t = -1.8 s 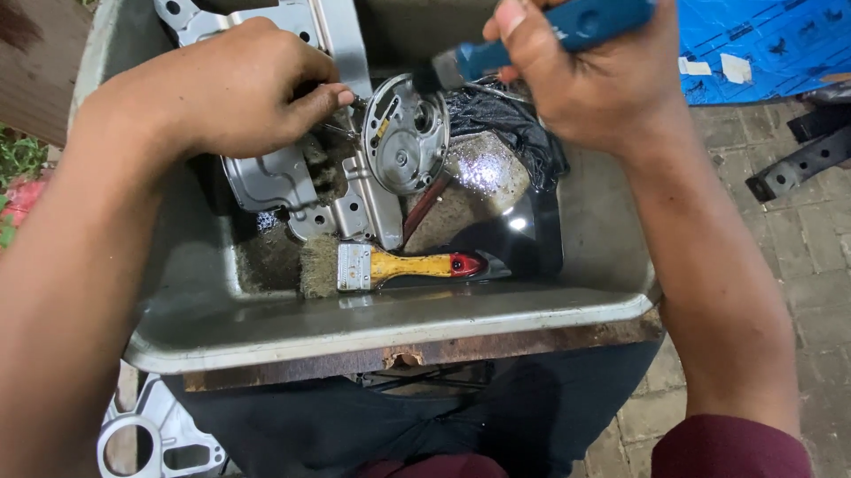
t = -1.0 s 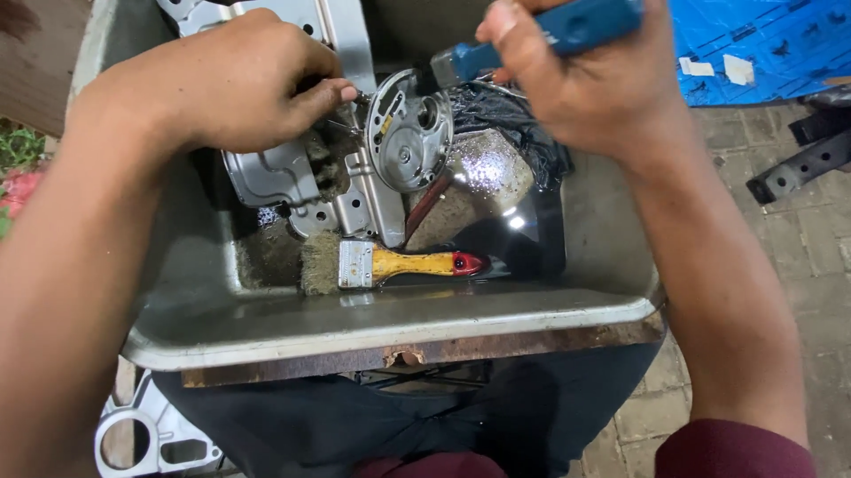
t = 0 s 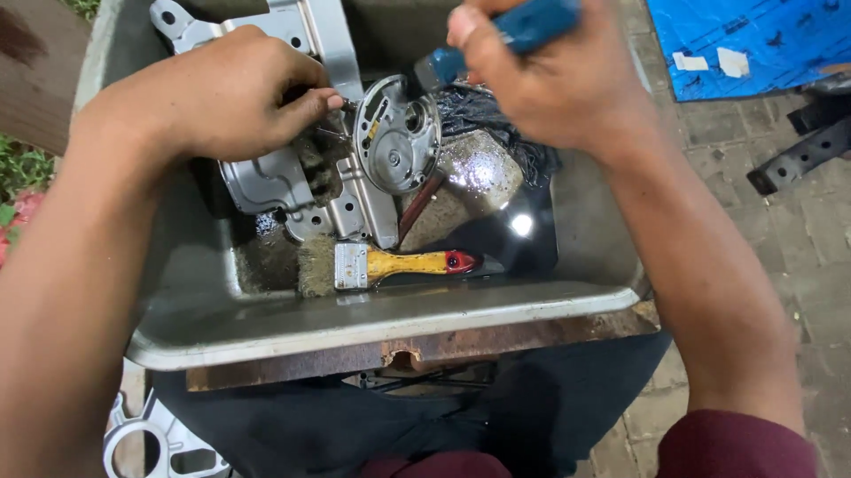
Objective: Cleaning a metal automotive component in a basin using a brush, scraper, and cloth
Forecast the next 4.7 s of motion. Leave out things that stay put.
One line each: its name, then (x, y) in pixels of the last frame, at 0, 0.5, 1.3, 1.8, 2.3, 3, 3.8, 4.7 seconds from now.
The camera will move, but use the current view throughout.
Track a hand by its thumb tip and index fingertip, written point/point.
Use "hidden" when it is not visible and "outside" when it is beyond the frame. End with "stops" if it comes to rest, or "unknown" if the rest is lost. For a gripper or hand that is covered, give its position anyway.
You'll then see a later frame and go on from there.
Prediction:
blue-handled brush: (481, 50) (491, 50) (472, 95) (466, 107) (479, 72) (482, 77) (461, 77) (481, 67)
left hand: (331, 99)/(303, 122) (332, 99)/(293, 123) (332, 99)/(288, 123) (334, 104)/(304, 121) (334, 105)/(299, 124) (332, 106)/(299, 126) (333, 98)/(283, 123) (330, 93)/(279, 120)
right hand: (455, 30)/(464, 51) (458, 35)/(468, 58) (440, 78)/(457, 108) (432, 88)/(455, 122) (443, 60)/(455, 89) (456, 30)/(450, 56) (442, 44)/(433, 65) (450, 24)/(452, 54)

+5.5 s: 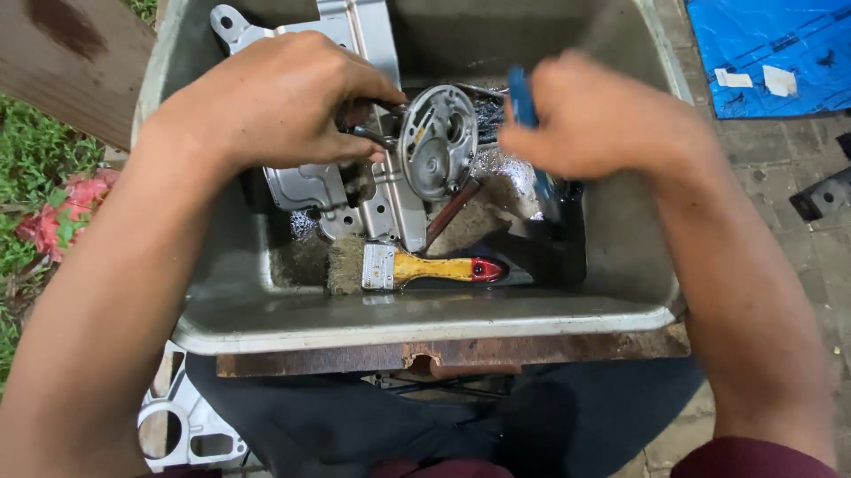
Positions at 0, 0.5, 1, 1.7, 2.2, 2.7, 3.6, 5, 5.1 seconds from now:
round metal engine cover: (437, 142) (444, 105) (454, 88) (446, 86) (447, 84) (445, 85) (449, 78) stops
blue-handled brush: (535, 146) (560, 70) (567, 49) (533, 47) (556, 24) (510, 73) (518, 124) (525, 113) (521, 111)
left hand: (368, 155)/(389, 105) (426, 98)/(371, 97) (413, 40)/(362, 98) (367, 72)/(355, 81) (373, 73)/(353, 74) (374, 76)/(351, 70) (376, 77)/(360, 68) (381, 78)/(364, 74) (380, 78)/(365, 75)
right hand: (497, 123)/(548, 149) (513, 58)/(522, 78) (535, 9)/(544, 46) (503, 19)/(511, 45) (526, 7)/(530, 32) (482, 68)/(491, 70) (500, 153)/(492, 141) (524, 143)/(515, 122) (523, 146)/(512, 123)

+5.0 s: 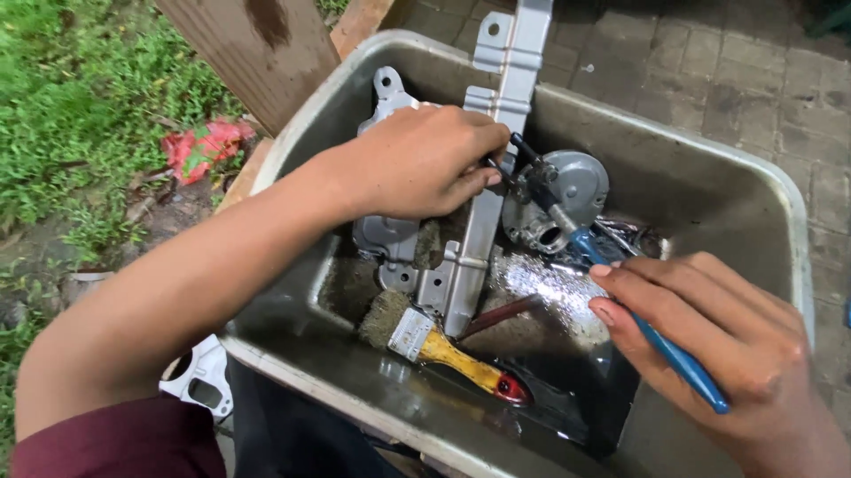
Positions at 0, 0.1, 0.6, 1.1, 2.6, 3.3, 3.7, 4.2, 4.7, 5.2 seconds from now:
blue-handled brush: (614, 283) (610, 277) (621, 300) (638, 283) (632, 283) (636, 262) (638, 269) (631, 272) (631, 277) (659, 262)
right hand: (600, 312)/(600, 285) (598, 312)/(596, 283) (601, 313)/(602, 302) (614, 294)/(615, 288) (618, 290)/(618, 273) (632, 260)/(633, 251) (628, 266)/(627, 257) (623, 269)/(619, 258) (618, 276)/(617, 260) (626, 270)/(625, 260)

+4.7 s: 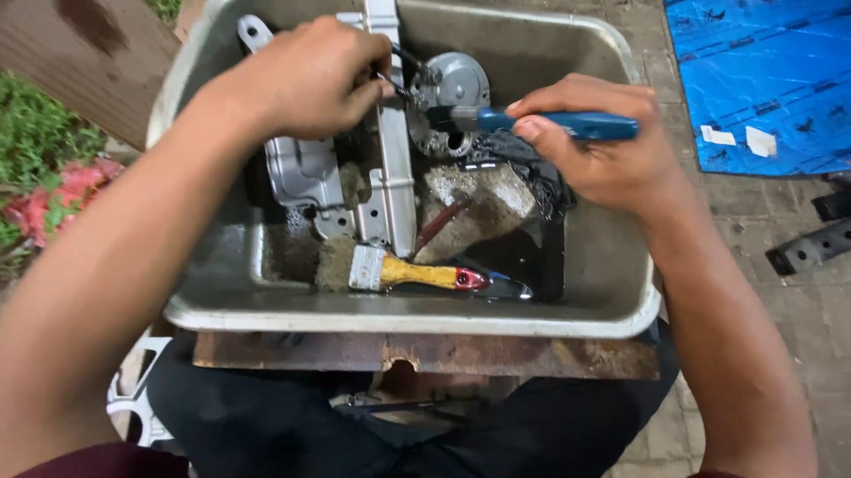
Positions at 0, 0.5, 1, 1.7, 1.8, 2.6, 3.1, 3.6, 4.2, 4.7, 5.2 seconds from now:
blue-handled brush: (529, 122) (545, 103) (537, 119) (531, 120) (520, 137) (532, 116) (542, 106) (538, 108) (530, 107) (542, 103) (528, 118)
right hand: (519, 124)/(515, 114) (524, 120)/(521, 114) (529, 119)/(526, 119) (523, 121)/(519, 115) (516, 132)/(512, 124) (525, 117)/(524, 110) (529, 110)/(528, 105) (533, 102)/(531, 99) (527, 105)/(525, 102) (532, 107)/(529, 101) (526, 110)/(523, 105)

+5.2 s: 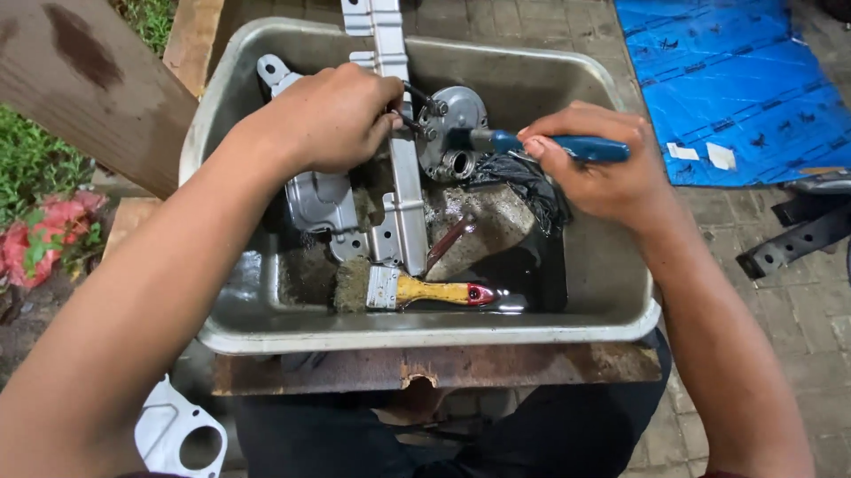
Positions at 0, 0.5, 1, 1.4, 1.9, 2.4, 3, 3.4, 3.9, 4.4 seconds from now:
blue-handled brush: (532, 145) (529, 140) (539, 132) (536, 135) (540, 133) (540, 133) (542, 218) (551, 160) (532, 142) (515, 179)
right hand: (530, 138)/(526, 134) (531, 139)/(525, 133) (534, 136)/(531, 131) (531, 141)/(526, 133) (535, 135)/(533, 128) (537, 134)/(534, 133) (520, 191)/(541, 215) (536, 142)/(541, 158) (524, 154)/(522, 154) (517, 173)/(509, 170)

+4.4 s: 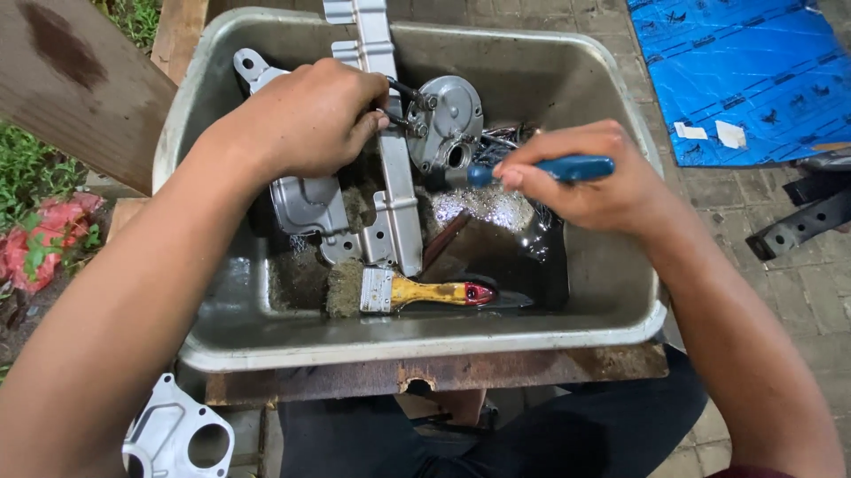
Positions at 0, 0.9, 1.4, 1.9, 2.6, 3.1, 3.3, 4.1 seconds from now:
blue-handled brush: (512, 174) (515, 153) (544, 102) (557, 119) (532, 151) (540, 143) (549, 114) (553, 219)
right hand: (513, 168)/(505, 163) (518, 147)/(508, 149) (540, 111)/(528, 98) (544, 123)/(531, 118) (534, 134)/(526, 140) (538, 128)/(527, 138) (541, 118)/(528, 132) (534, 194)/(542, 212)

